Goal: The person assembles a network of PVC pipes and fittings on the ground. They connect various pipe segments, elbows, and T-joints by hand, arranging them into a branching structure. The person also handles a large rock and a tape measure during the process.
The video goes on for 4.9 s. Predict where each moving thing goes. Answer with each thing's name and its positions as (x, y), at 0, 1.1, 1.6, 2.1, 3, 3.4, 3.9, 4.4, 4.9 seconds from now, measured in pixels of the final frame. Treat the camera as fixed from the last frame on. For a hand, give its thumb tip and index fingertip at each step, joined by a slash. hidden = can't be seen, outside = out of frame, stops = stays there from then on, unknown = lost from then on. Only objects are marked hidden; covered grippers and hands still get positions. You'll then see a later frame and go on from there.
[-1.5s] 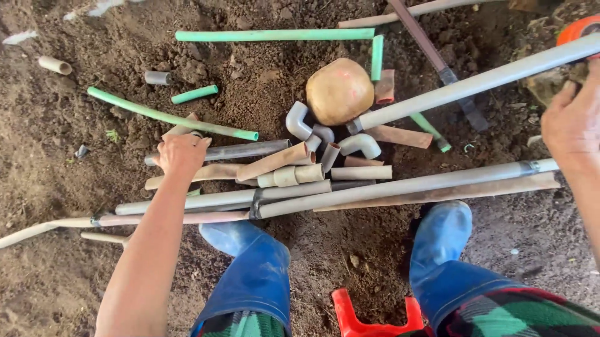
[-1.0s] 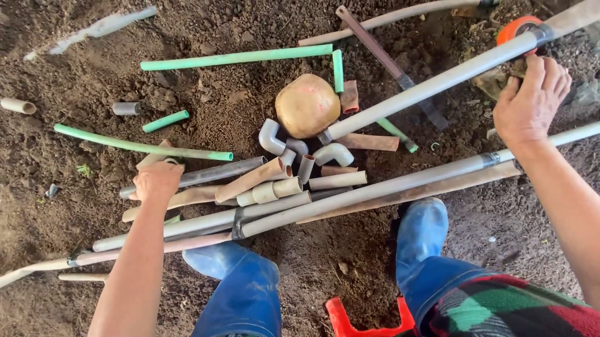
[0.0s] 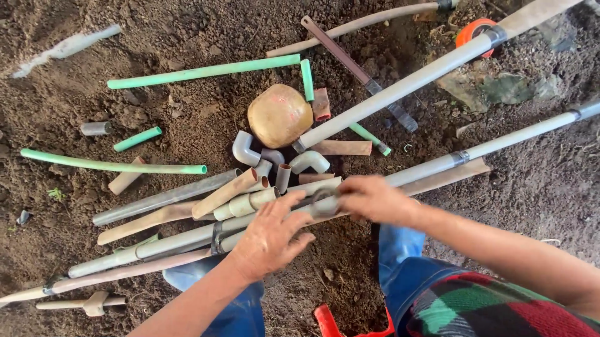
roll of tape: (325, 202) (407, 77) stops
short tan pipe: (225, 194) (226, 193) (210, 171) (147, 110) stops
pale gray stepped coupling: (244, 205) (244, 205) (244, 205) (246, 202) (190, 128) (164, 114) stops
medium gray pipe with socket: (192, 239) (192, 239) (192, 239) (192, 239) (192, 239) (163, 241) (143, 202) (153, 189) (221, 196)
black rubber strip: (217, 235) (217, 235) (217, 235) (217, 235) (217, 235) (217, 235) (204, 186) (215, 171) (289, 182)
left hand: (310, 236)/(308, 223) (224, 207)/(215, 192) (206, 190)/(198, 175) (239, 223)/(225, 201) (204, 212)/(201, 210) (190, 247)/(185, 230) (176, 205)/(169, 180) (189, 197)/(180, 169) (250, 208)/(247, 179)
right hand: (342, 200)/(336, 201) (377, 145)/(377, 136) (369, 156)/(367, 146) (369, 155)/(367, 143) (367, 155)/(367, 141) (368, 156)/(368, 141) (368, 156)/(368, 142) (368, 157)/(366, 145) (289, 205)/(287, 210)

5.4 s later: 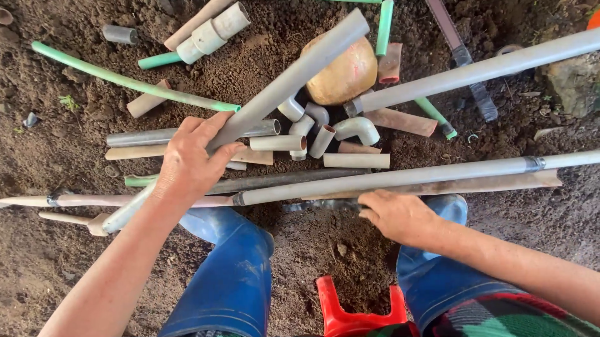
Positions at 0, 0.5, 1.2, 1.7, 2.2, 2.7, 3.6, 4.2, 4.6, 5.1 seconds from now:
medium gray pipe with socket: (244, 119) (248, 149) (241, 157) (230, 136) (198, 127) (198, 126) (188, 119) (156, 58) stops
long gray pipe with tan and green extensions: (483, 69) (483, 69) (537, 53) (519, 58) (502, 64) (465, 69) stops
short off-white pipe: (277, 143) (277, 143) (277, 143) (277, 143) (277, 143) (277, 143) (228, 126) (214, 112) (214, 112) (208, 78)
dark gray straight pipe: (169, 137) (169, 137) (169, 137) (169, 137) (169, 137) (169, 137) (169, 137) (186, 134) (182, 125) (179, 103)
left hand: (241, 146)/(229, 114) (251, 163)/(247, 134) (239, 171)/(237, 145) (228, 150)/(232, 127) (199, 141)/(196, 111) (243, 139)/(234, 117) (223, 137)/(215, 125) (212, 145)/(204, 131) (198, 126)/(194, 119) (187, 108)/(187, 97)
right hand: (361, 212)/(359, 202) (395, 150)/(394, 152) (442, 69)/(431, 76) (450, 70)/(437, 76) (435, 85)/(425, 90) (388, 160)/(391, 149) stops

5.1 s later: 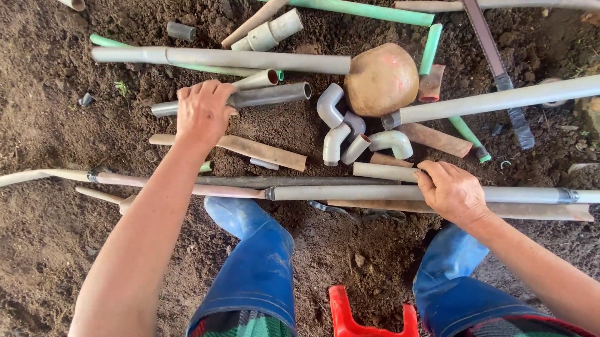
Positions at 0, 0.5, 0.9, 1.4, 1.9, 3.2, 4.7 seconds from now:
bent flattened tan pipe: (229, 144) (230, 143) (215, 102) (229, 121) stops
small light gray pipe stub: (264, 164) (264, 164) (264, 164) (264, 159) (251, 114) (231, 87) (231, 87)
short gray-brown pipe sleeve: (355, 150) (355, 150) (355, 150) (355, 150) (355, 150) (355, 150) (315, 174)
left hand: (229, 106)/(231, 96) (230, 150)/(235, 142) (209, 102)/(212, 103) (255, 169)/(258, 160) (250, 127)/(245, 113) (302, 161)/(303, 153) (333, 184)/(324, 167)
right hand: (416, 173)/(422, 165) (414, 172)/(420, 165) (413, 172)/(419, 165) (411, 172)/(417, 164) (410, 172)/(416, 165) (377, 153)/(373, 142) (432, 140)/(436, 121)

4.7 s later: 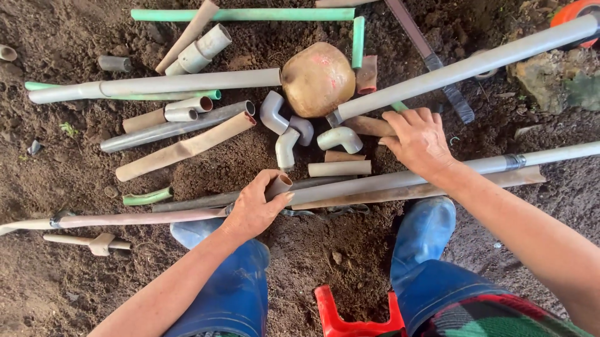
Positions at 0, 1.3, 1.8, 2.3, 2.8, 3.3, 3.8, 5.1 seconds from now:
black rubber strip: (326, 211) (326, 211) (326, 211) (337, 212) (347, 216) (473, 145) (482, 144) (482, 144)
long gray pipe with tan and green extensions: (464, 70) (464, 70) (464, 70) (464, 70) (464, 70) (464, 70) (444, 72) outside
short gray-brown pipe sleeve: (277, 187) (258, 187) (257, 187) (257, 190) (255, 192) (251, 186) (241, 180) hidden
left hand: (294, 195)/(285, 179) (273, 192)/(265, 175) (272, 194)/(264, 176) (272, 196)/(264, 178) (268, 196)/(262, 178) (263, 193)/(261, 177) (256, 190)/(255, 170) unknown
right hand: (386, 135)/(385, 117) (349, 179)/(344, 174) (364, 217)/(357, 217) (358, 230)/(345, 216) (383, 236)/(386, 237) (498, 156)/(513, 131) (387, 91)/(387, 106) unknown

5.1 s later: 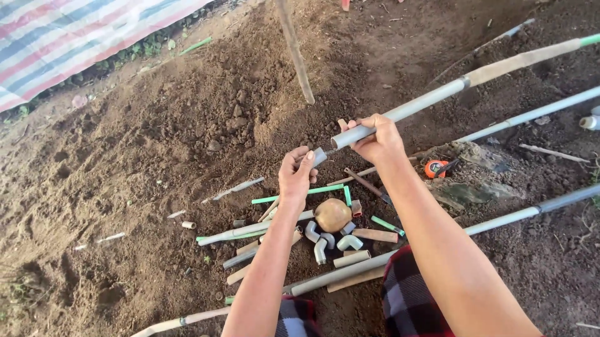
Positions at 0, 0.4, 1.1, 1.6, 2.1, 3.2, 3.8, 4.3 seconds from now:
long gray pipe with tan and green extensions: (403, 111) (400, 123) (398, 126) (402, 128) (402, 128) (410, 132) (411, 135) (404, 136)
short gray-brown pipe sleeve: (313, 158) (322, 158) (322, 157) (326, 153) (324, 155) (307, 254) (299, 273) (299, 273)
pale gray threaded elbow: (320, 250) (320, 250) (320, 250) (320, 250) (320, 250) (320, 250) (322, 248) (320, 218)
left hand: (310, 153)/(307, 153) (329, 151)/(322, 151) (336, 152)/(321, 151) (339, 148)/(328, 152) (325, 146)/(323, 149) (313, 250)/(304, 253) (328, 255)/(314, 255) (327, 219)/(322, 220)
right hand: (361, 122)/(363, 120) (366, 132)/(366, 132) (359, 130)/(362, 135) (356, 130)/(363, 136) (352, 134)/(361, 139) (357, 142)/(359, 146) (352, 142)/(354, 145) (352, 141)/(352, 145)

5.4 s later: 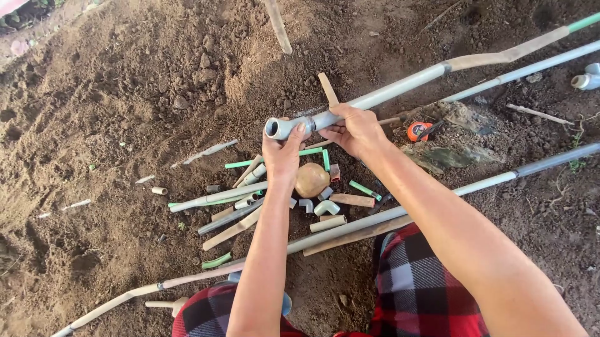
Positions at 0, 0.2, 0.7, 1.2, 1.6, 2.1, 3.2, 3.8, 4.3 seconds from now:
long gray pipe with tan and green extensions: (381, 95) (380, 97) (374, 98) (369, 103) (340, 107) (349, 103) (380, 92) (365, 89) (365, 87)
pale gray threaded elbow: (289, 128) (292, 133) (282, 149) (286, 232) (285, 224) (288, 228) stops
dark blue-gray elbow: (307, 204) (307, 204) (307, 204) (307, 204) (307, 204) (309, 206) (260, 138) (277, 138) (281, 132)
left hand: (302, 125)/(287, 121) (304, 129)/(286, 125) (293, 143)/(289, 142) (293, 231)/(289, 232) (291, 222)/(288, 220) (306, 210)/(307, 205) (264, 144)/(258, 137) (276, 135)/(273, 129) (284, 130)/(278, 129)
right hand: (330, 104)/(335, 113) (330, 104)/(336, 113) (327, 105)/(325, 112) (335, 107)/(338, 108) (330, 109)/(337, 103) (334, 112)/(339, 107) (343, 98)/(352, 103) (322, 113)/(323, 108) (317, 114)/(319, 109)

